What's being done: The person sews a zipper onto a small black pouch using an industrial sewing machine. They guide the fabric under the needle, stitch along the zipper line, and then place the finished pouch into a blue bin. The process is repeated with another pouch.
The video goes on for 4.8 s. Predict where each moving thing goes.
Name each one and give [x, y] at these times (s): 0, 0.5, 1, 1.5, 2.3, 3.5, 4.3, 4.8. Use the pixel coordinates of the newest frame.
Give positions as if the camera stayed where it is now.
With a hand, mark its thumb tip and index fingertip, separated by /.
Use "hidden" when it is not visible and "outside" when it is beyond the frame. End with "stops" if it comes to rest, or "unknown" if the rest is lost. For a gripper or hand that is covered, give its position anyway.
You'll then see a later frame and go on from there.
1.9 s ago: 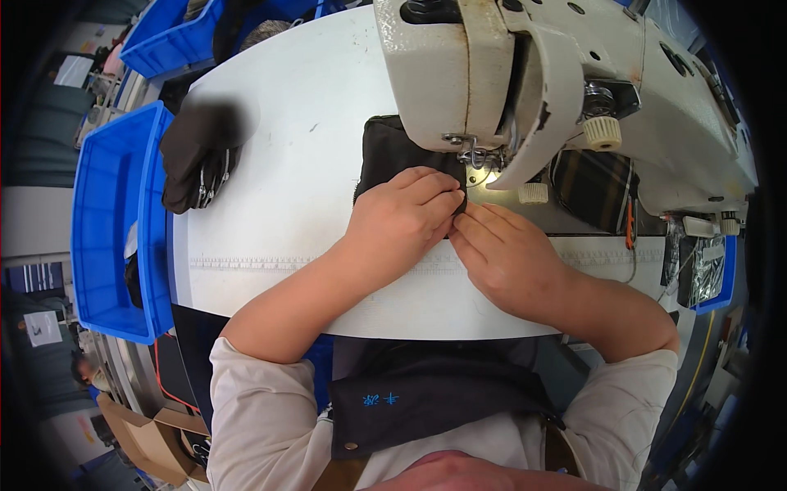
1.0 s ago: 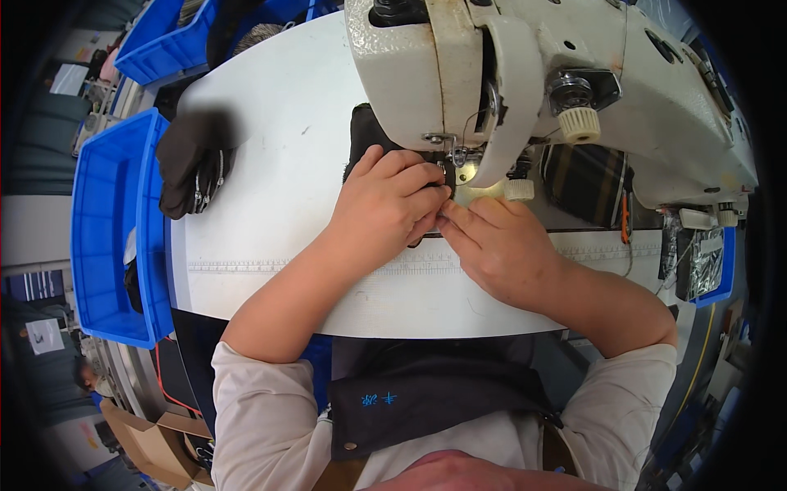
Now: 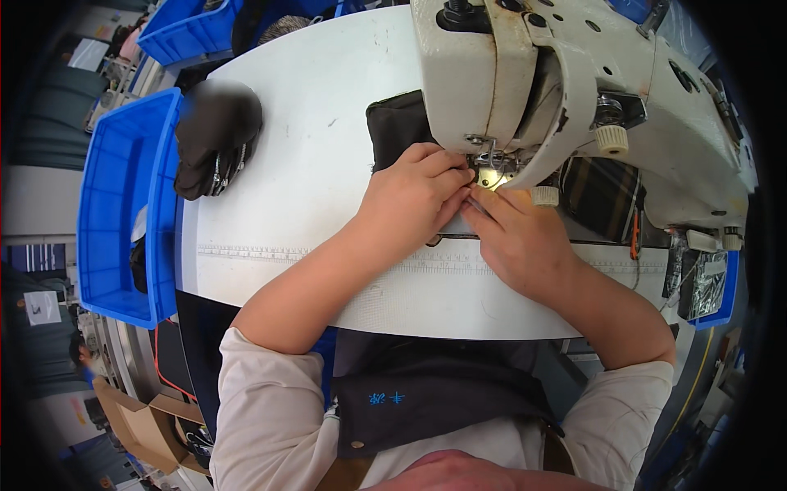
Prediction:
left hand: [459, 192]/[462, 177] [415, 192]/[426, 166] [440, 184]/[458, 156] [450, 181]/[458, 160] [419, 156]/[431, 132] [417, 187]/[424, 156] [425, 173]/[428, 157] [425, 170]/[443, 163]
right hand: [488, 237]/[472, 207] [466, 237]/[451, 207] [476, 209]/[463, 150] [480, 184]/[475, 160] [467, 186]/[471, 169] [472, 208]/[454, 187] [478, 212]/[441, 165] [481, 211]/[452, 188]

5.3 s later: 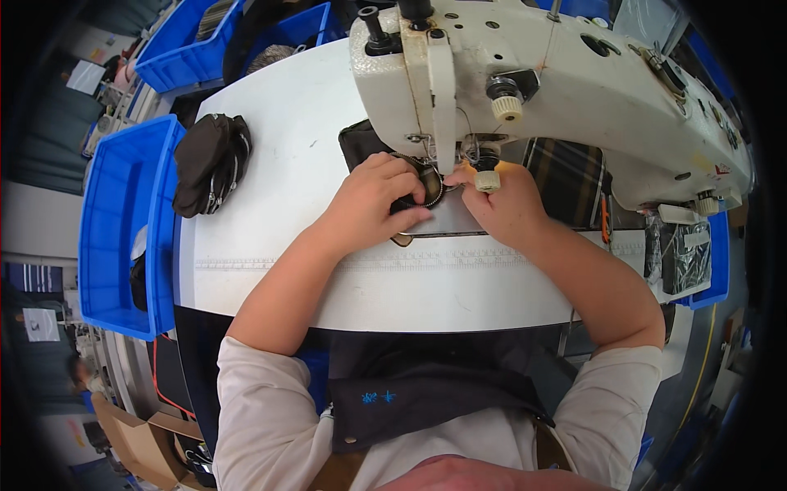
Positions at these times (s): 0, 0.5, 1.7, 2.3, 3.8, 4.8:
right hand: [468, 190]/[450, 182] [445, 229]/[425, 202] [442, 241]/[426, 220] [444, 241]/[428, 221] [437, 240]/[423, 213] [446, 236]/[432, 212]

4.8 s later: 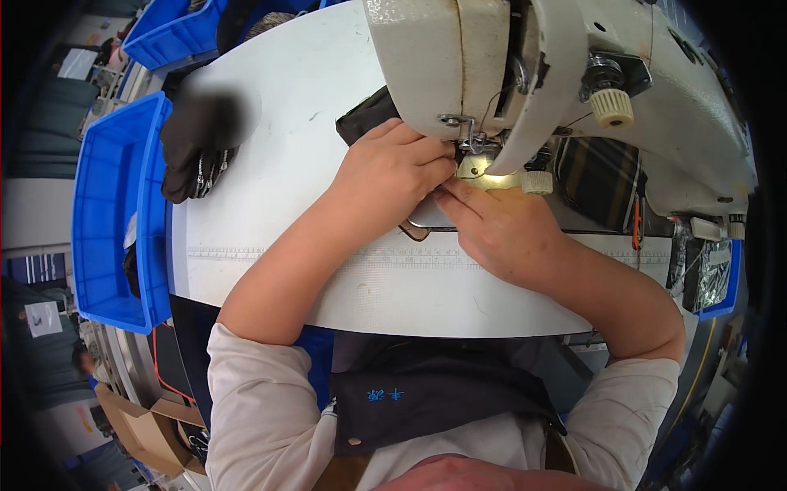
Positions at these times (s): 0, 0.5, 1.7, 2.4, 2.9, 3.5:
black zippered pouch: [393, 139] [392, 144] [388, 157] [395, 162] [402, 167] [396, 174]
left hand: [428, 178]/[447, 165] [425, 183]/[446, 167] [437, 192]/[452, 166] [433, 178]/[438, 164] [449, 199]/[445, 192] [437, 207]/[444, 196]
right hand: [465, 226]/[451, 199] [468, 227]/[457, 201] [463, 240]/[448, 219] [459, 241]/[442, 215] [468, 248]/[457, 222] [466, 255]/[456, 226]

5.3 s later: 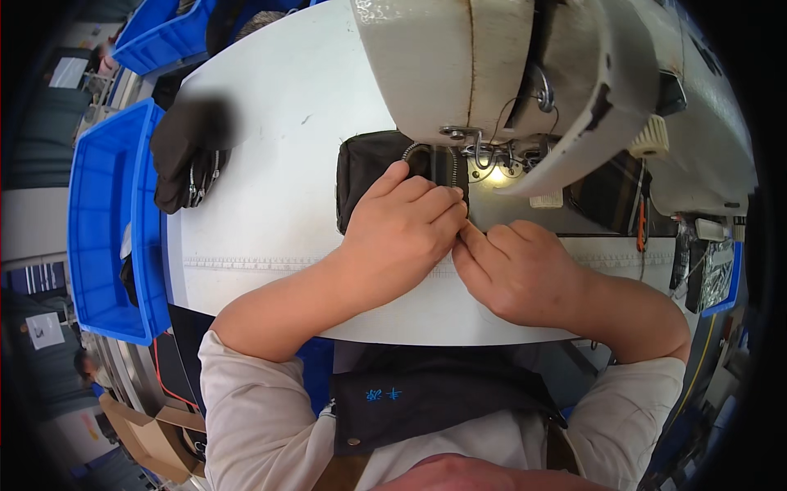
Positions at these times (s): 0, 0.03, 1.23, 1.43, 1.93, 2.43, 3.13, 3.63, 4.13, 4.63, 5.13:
black zippered pouch: [401, 185] [402, 185] [397, 167] [396, 159] [397, 154] [396, 153] [395, 154] [397, 154] [397, 156] [396, 163] [394, 165]
left hand: [441, 228]/[459, 209] [442, 228]/[459, 208] [449, 205]/[457, 182] [449, 193]/[454, 174] [434, 187]/[444, 166] [436, 187]/[452, 167] [440, 185]/[451, 190] [445, 188]/[455, 184] [431, 180]/[443, 166] [434, 209]/[446, 195] [436, 204]/[447, 189]
right hand: [483, 271]/[467, 244] [483, 271]/[467, 245] [486, 243]/[477, 225] [487, 229]/[476, 212] [482, 236]/[465, 205] [475, 239]/[457, 212] [477, 235]/[465, 216] [478, 237]/[467, 220] [473, 237]/[463, 219] [470, 243]/[458, 220] [472, 247]/[459, 221]

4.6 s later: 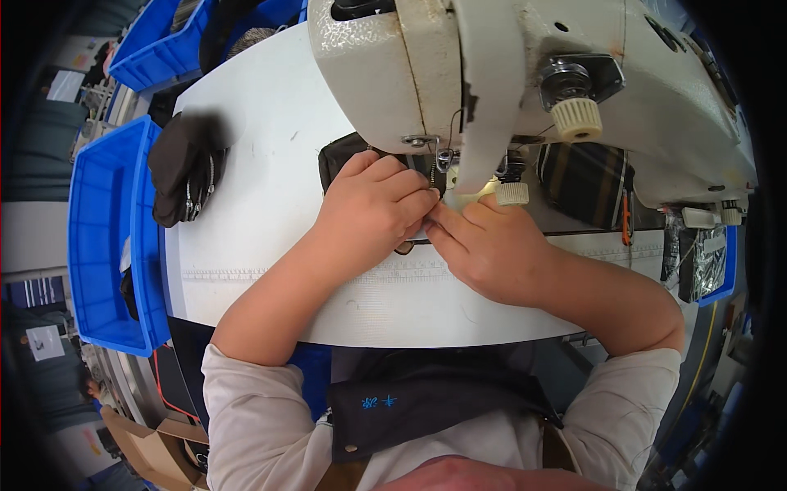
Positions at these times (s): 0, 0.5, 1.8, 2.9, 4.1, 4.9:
black zippered pouch: [379, 173] [377, 176] [377, 172] [377, 173] [379, 181] [380, 194]
left hand: [418, 216]/[428, 202] [419, 211]/[429, 196] [421, 204]/[431, 189] [424, 198]/[432, 184] [430, 200]/[433, 180] [428, 200]/[433, 176]
right hand: [454, 247]/[441, 225] [456, 250]/[441, 226] [459, 248]/[445, 220] [459, 237]/[450, 217] [464, 231]/[452, 206] [467, 224]/[456, 201]

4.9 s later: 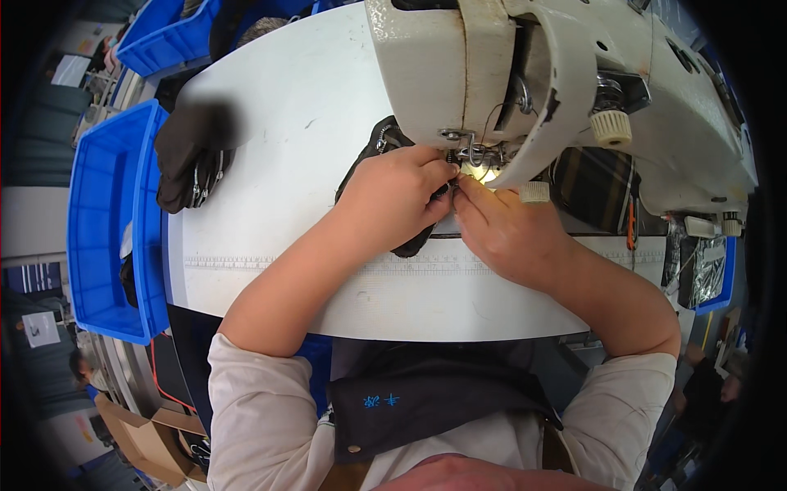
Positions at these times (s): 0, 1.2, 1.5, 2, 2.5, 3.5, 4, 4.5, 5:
black zippered pouch: [395, 187] [401, 193] [402, 193] [404, 199] [405, 201] [412, 200] [412, 194] [410, 182] [411, 164]
left hand: [443, 196]/[448, 172] [449, 197]/[448, 172] [447, 194]/[446, 170] [440, 198]/[441, 177] [431, 262]/[434, 231] [437, 224]/[454, 186] [441, 216]/[456, 179] [440, 202]/[450, 173] [435, 187]/[443, 155]
right hand: [479, 221]/[470, 198] [467, 252]/[458, 239] [466, 249]/[456, 235] [466, 254]/[453, 238] [463, 261]/[467, 255] [474, 236]/[477, 233] [475, 227]/[469, 217] [479, 223]/[465, 201] [488, 209]/[469, 177]

